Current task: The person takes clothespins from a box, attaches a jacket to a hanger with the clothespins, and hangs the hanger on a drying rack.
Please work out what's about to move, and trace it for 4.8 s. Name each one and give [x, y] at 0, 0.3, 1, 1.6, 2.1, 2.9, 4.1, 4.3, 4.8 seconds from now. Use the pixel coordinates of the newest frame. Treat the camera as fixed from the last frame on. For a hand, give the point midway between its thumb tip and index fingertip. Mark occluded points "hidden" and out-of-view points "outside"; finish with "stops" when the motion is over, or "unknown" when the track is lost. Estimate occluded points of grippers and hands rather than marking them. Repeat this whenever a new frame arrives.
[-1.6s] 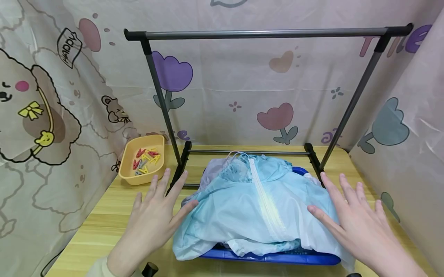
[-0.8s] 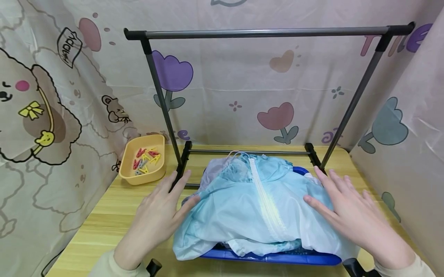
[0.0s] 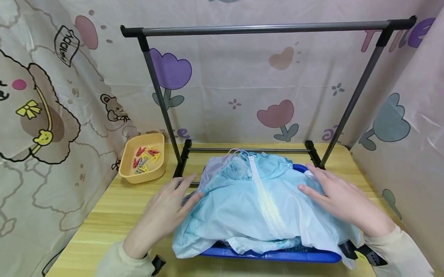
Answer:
left hand: [194, 184] [196, 185] [198, 187] [199, 190] [200, 193] [199, 198] [196, 202] stops
right hand: [299, 176] [297, 175] [293, 177] [294, 180] [296, 182] [296, 187] [297, 186] [297, 184] [297, 175]

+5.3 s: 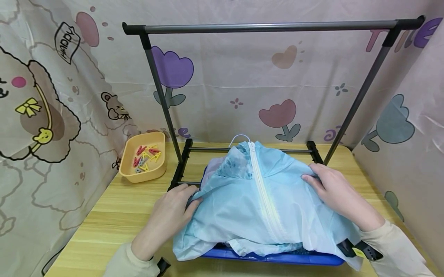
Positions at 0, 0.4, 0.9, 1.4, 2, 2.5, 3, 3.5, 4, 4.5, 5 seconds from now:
left hand: [195, 201] [194, 200] [193, 200] [192, 200] [191, 200] [192, 196] [193, 198] [191, 195] stops
right hand: [301, 174] [305, 178] [307, 178] [310, 176] [313, 175] [314, 175] [314, 175] [316, 176] [323, 178] [322, 178] [314, 170]

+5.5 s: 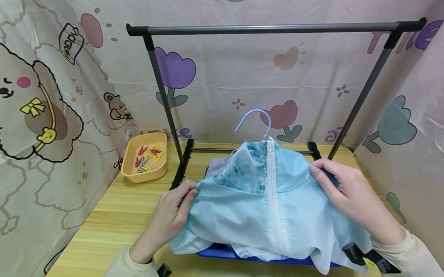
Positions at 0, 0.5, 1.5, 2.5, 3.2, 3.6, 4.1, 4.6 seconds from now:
left hand: [191, 196] [190, 197] [185, 196] [165, 176] [150, 165] [147, 164] [145, 160] [144, 159]

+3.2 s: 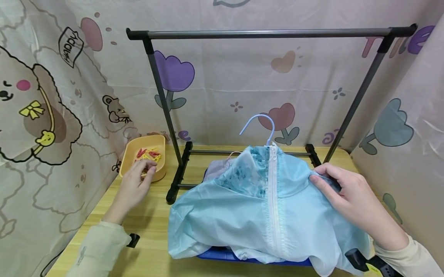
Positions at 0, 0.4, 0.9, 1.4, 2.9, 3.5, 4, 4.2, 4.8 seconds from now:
left hand: [149, 167] [146, 166] [144, 163] [143, 162] [141, 166] [139, 170] stops

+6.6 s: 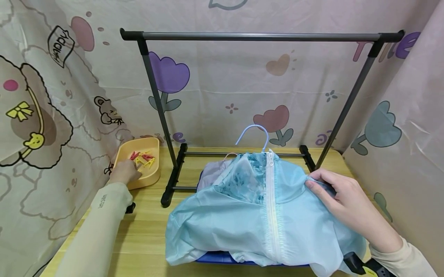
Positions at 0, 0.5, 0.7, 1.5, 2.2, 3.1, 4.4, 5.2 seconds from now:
yellow clothespin: hidden hidden hidden [140, 163] [147, 162] [160, 164] [180, 171] [188, 177]
left hand: [130, 176] [131, 173] [133, 170] [135, 164] [141, 164] [156, 167] [173, 173] [179, 179]

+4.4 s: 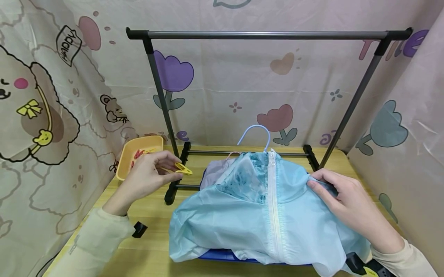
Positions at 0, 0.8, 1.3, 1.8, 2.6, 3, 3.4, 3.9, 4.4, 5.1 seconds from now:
yellow clothespin: [183, 169] [190, 175] [194, 182] [199, 185] [207, 190] [211, 190] [215, 190] [215, 189] stops
left hand: [176, 171] [182, 177] [184, 183] [188, 188] [196, 191] [200, 192] [204, 191] [206, 190] [208, 189] [189, 160]

